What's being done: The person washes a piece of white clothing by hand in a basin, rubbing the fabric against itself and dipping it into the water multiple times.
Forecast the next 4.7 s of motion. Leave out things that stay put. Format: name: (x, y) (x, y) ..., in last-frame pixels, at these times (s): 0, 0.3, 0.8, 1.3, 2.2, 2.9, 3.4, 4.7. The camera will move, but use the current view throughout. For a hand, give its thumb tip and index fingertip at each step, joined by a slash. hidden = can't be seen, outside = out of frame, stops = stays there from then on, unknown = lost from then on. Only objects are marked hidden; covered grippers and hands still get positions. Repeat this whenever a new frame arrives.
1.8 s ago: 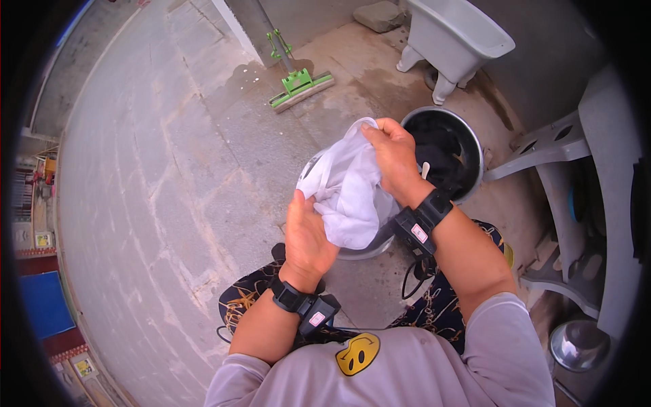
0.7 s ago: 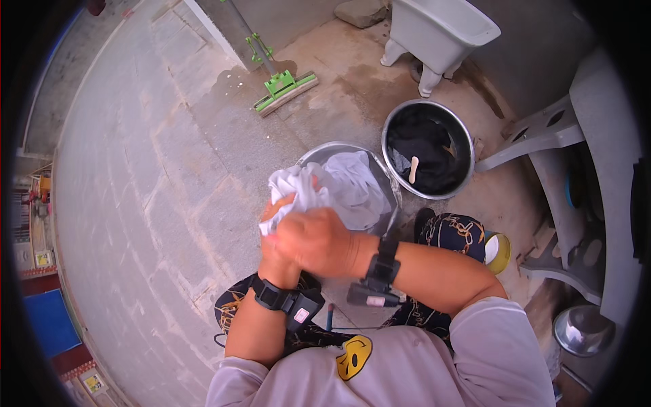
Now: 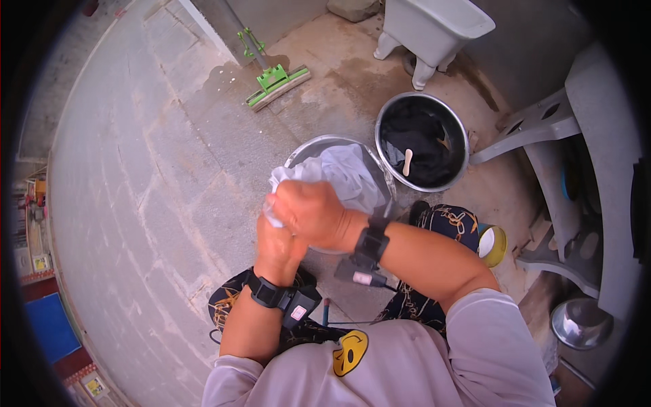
white garment: (331, 178) (304, 206) (283, 210) (295, 214) (312, 196) (372, 169) (375, 164) (335, 186)
left hand: (303, 200)/(309, 188) (261, 208)/(262, 180) (219, 218)/(227, 205) (243, 225)/(241, 209) (243, 223)/(231, 202) (341, 206)/(337, 190) (339, 201)/(333, 192) (311, 189)/(311, 161)
right hand: (276, 202)/(287, 202) (352, 130)/(353, 135) (370, 176)/(381, 165) (347, 182)/(361, 169) (371, 130)/(362, 122) (415, 107)/(399, 106) (436, 100)/(424, 98) (384, 181)/(383, 178)

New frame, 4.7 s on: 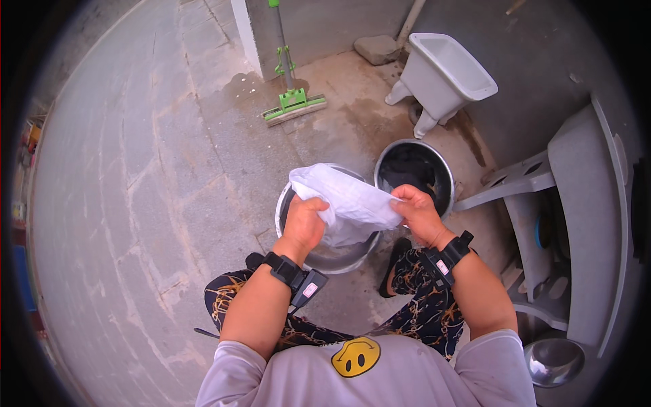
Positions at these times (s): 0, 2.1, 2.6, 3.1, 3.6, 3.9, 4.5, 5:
white garment: (346, 203) (321, 195) (306, 194) (300, 198) (305, 203) (314, 195) (318, 188) (299, 226)
white soap bar: hidden (404, 196) (406, 195) (408, 195) (403, 201) (399, 198) (340, 138) (335, 192)
left hand: (324, 203)/(327, 179) (295, 188)/(302, 169) (264, 191)/(277, 173) (250, 199)/(262, 178) (255, 211)/(249, 193) (267, 194)/(270, 178) (263, 168)/(314, 156) (327, 184)/(347, 170)
right hand: (389, 206)/(389, 203) (395, 201)/(403, 201) (391, 203)/(398, 202) (389, 201)/(396, 204) (403, 202)/(407, 204) (396, 195)/(399, 200) (342, 150)/(334, 132) (327, 188)/(326, 168)

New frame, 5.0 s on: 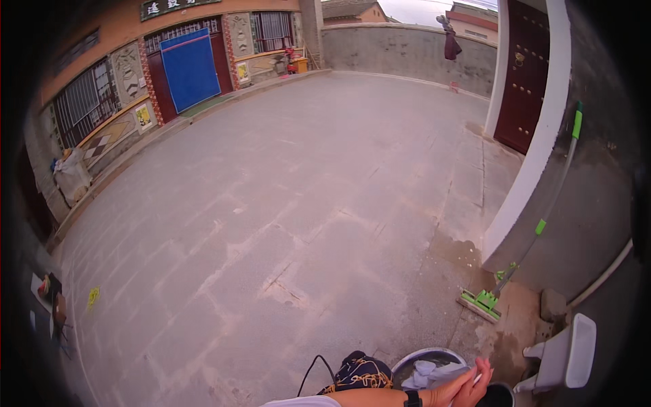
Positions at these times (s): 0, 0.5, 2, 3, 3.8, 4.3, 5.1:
left hand: (472, 372)/(484, 374) (463, 372)/(468, 367) (439, 380)/(449, 374) (430, 382)/(444, 369) (458, 391)/(456, 392) (466, 385)/(466, 387) (467, 379)/(470, 379)
right hand: (472, 374)/(481, 364) (468, 365)/(472, 356) (517, 382)/(510, 387) (452, 356)/(448, 357) (466, 371)/(457, 370) (475, 371)/(468, 367) (471, 379)/(472, 367)

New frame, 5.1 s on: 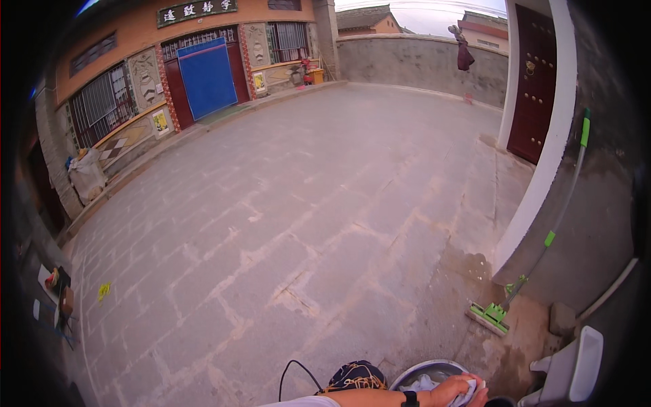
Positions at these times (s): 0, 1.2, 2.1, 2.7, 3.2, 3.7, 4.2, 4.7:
white garment: (439, 388) (450, 406) (464, 394) (477, 396) (470, 387) (475, 387) outside outside
white soap bar: hidden (482, 385) (477, 382) (491, 402) outside outside (487, 381) (475, 382)
left hand: (468, 392)/(471, 392) (466, 387)/(480, 387) (473, 387)/(486, 383) (480, 367)/(493, 373) (473, 354)/(486, 356) (469, 381)/(474, 381) (475, 379)/(490, 387) (474, 383)/(484, 392)
right hand: (473, 392)/(475, 381) (481, 389)/(465, 385) (473, 380)/(484, 370) (489, 394)/(498, 388) outside (477, 404)/(479, 399) (475, 381)/(486, 373) (468, 385)/(478, 375)

